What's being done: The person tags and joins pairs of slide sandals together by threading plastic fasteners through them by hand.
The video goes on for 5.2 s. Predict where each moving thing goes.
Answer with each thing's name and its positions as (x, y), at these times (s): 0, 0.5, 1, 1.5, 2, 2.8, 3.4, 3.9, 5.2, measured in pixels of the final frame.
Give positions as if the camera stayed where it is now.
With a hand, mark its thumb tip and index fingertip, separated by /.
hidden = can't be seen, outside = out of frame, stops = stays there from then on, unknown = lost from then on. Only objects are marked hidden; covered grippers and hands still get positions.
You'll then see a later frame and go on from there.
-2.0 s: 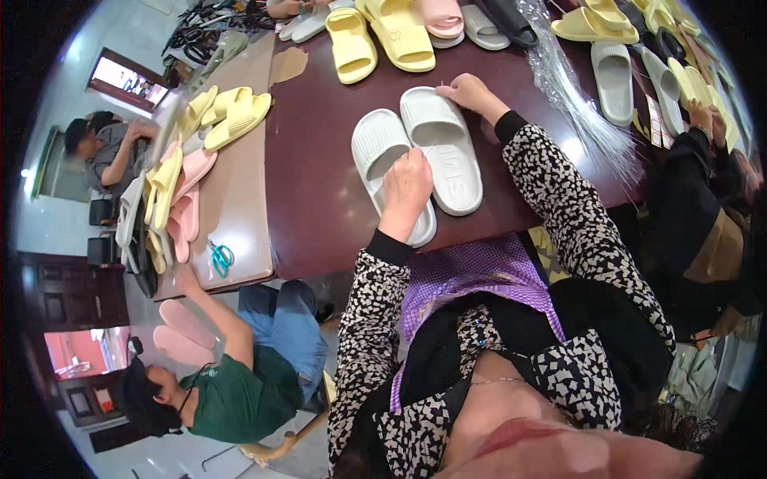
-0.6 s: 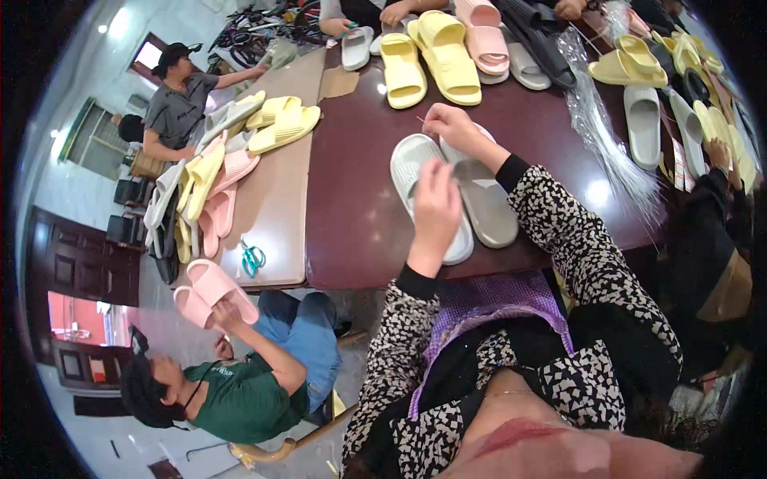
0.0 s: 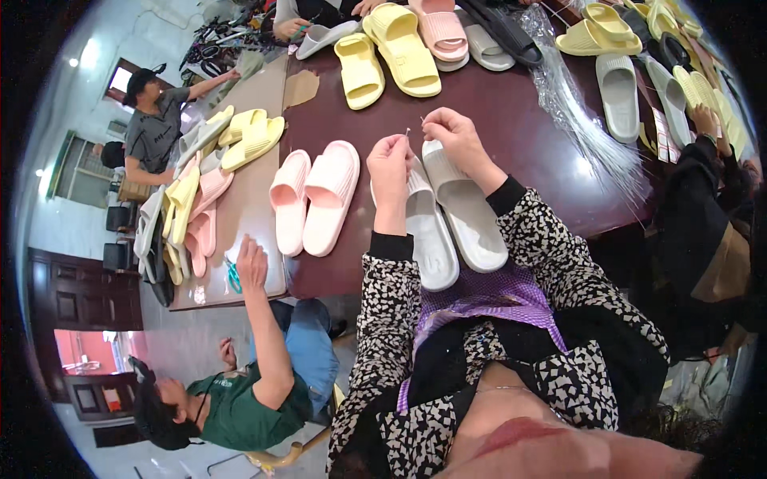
thin clear plastic fastener: (415, 126) (413, 138) (411, 140) (415, 143) (417, 143) (411, 145) (408, 144) (403, 141) (408, 151)
left hand: (405, 138)/(408, 138) (407, 136)/(409, 136) (405, 137)/(407, 137) (411, 141)/(413, 141) (415, 145)/(416, 146) (401, 144)/(403, 144) (396, 145)/(399, 145) (393, 152)/(389, 143) (389, 152)/(391, 147)
right hand: (426, 128)/(423, 127) (422, 139)/(420, 137) (420, 140)/(419, 137) (422, 142)/(421, 139) (422, 142)/(422, 140) (422, 141)/(419, 136) (423, 141)/(421, 137) (421, 143)/(419, 139) (420, 146)/(417, 142)

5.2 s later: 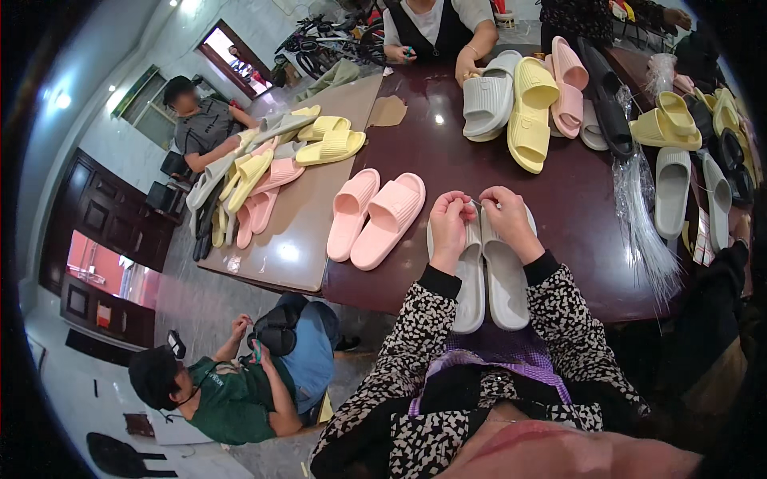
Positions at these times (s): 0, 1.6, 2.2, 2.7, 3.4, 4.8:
pair of light gray slide sandals: (483, 263) (483, 263) (487, 247) (500, 242) (716, 131) hidden
pair of pink slide sandals: (374, 218) (374, 218) (374, 218) (374, 218) (374, 218) (437, 246)
left hand: (458, 197)/(461, 193) (420, 255)/(419, 249) (444, 262)/(440, 252) (436, 260)/(434, 250) (413, 259)/(411, 253) (427, 239)/(420, 233)
right hand: (488, 199)/(485, 195) (503, 257)/(502, 253) (491, 234)/(503, 236) (510, 237)/(519, 236) (702, 117)/(698, 98) (570, 269)/(573, 260)

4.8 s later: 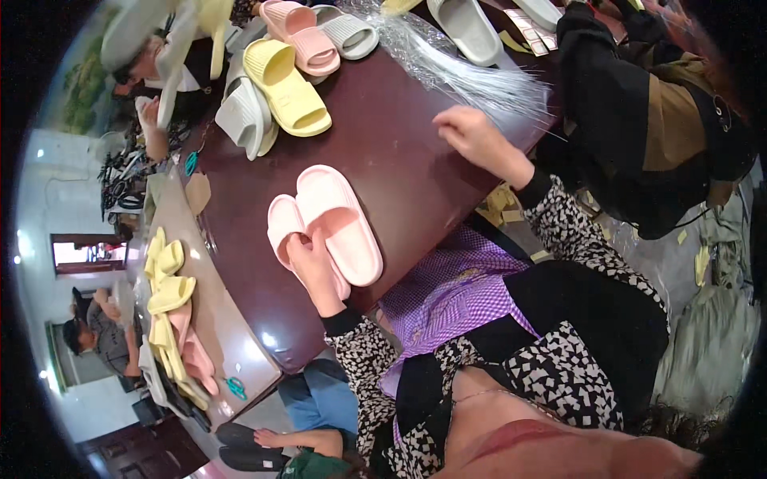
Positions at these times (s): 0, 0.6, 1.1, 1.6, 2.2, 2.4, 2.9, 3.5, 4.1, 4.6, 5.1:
pair of pink slide sandals: (324, 230) (317, 234) (307, 233) stops
thin clear plastic fastener: hidden hidden hidden (409, 71) (407, 78) (387, 98) (306, 155) (326, 281) (347, 268) (347, 271) (347, 280)
left hand: (312, 233)/(303, 235) (319, 249)/(308, 245) (347, 193)/(335, 184) (408, 85)/(403, 73) (388, 93)/(384, 97) (353, 115)/(352, 117) (295, 204)/(295, 206) (320, 296)/(319, 299) (349, 277)/(347, 280) (350, 278)/(349, 281) (349, 295)/(344, 295)
right hand: (442, 131)/(437, 123) (426, 66)/(431, 66) (415, 55)/(415, 53) (412, 84)/(406, 82) (426, 78)/(422, 69) (417, 79)/(413, 64) (422, 79)/(419, 64) (372, 146)/(354, 139) (368, 258)/(358, 252) (368, 253)/(362, 249) (366, 257)/(356, 256)

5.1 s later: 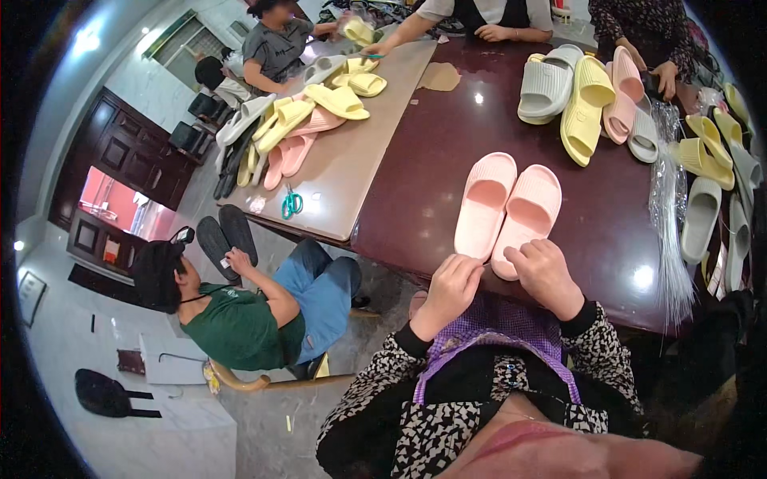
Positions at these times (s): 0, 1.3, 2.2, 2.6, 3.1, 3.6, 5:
thin clear plastic fastener: (493, 260) (514, 221) (536, 193) (536, 190) (512, 161) (497, 161) (534, 151)
left hand: (480, 267)/(478, 264) (504, 228)/(503, 227) (513, 219)/(508, 219) (515, 216)/(511, 215) (515, 209)/(512, 208) (516, 204)/(512, 203) (529, 158)/(530, 161)
right hand: (520, 264)/(516, 256) (532, 232)/(532, 229) (547, 175)/(563, 176) (552, 169)/(560, 172) (516, 148)/(515, 151) (497, 154)/(497, 156) (552, 140)/(545, 140)

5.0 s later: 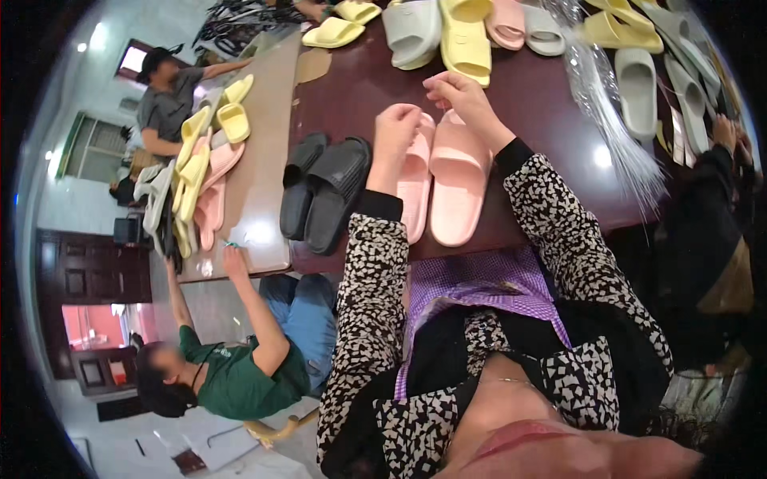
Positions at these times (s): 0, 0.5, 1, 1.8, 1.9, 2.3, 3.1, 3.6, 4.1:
thin clear plastic fastener: (424, 102) (433, 102) (436, 105) (441, 113) (442, 113) (445, 115) (440, 108) (440, 108) hidden
left hand: (422, 111)/(425, 113) (425, 102)/(428, 102) (432, 104)/(434, 106) (436, 113)/(439, 115) (436, 114)/(440, 116) (442, 117)/(445, 121) (429, 105)/(432, 106) (429, 107)/(428, 102) (119, 213)/outside
right hand: (437, 83)/(430, 86) (444, 105)/(438, 106) (444, 109)/(439, 108) (447, 113)/(445, 112) (447, 113)/(446, 113) (450, 115)/(449, 115) (449, 111)/(448, 109) (451, 113)/(449, 110) (465, 104)/(461, 95)

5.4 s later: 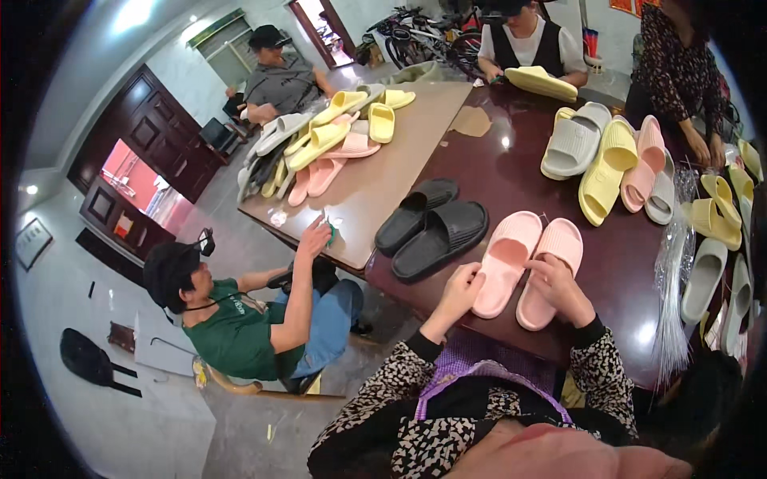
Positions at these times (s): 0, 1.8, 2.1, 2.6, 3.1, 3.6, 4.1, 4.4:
pair of pink slide sandals: (529, 267) (705, 246) (688, 275) (695, 206) stops
pair of black slide sandals: (430, 230) (416, 226) (425, 228) (499, 256) (503, 258) (502, 250) stops
left hand: (482, 273)/(481, 266) (420, 229)/(411, 217) (418, 216)/(416, 208) (498, 246)/(489, 240) (503, 251)/(496, 239) stops
right hand: (536, 278)/(531, 262) (721, 272)/(726, 262) (698, 252)/(701, 244) (631, 282)/(635, 278) (635, 259)/(638, 261) stops

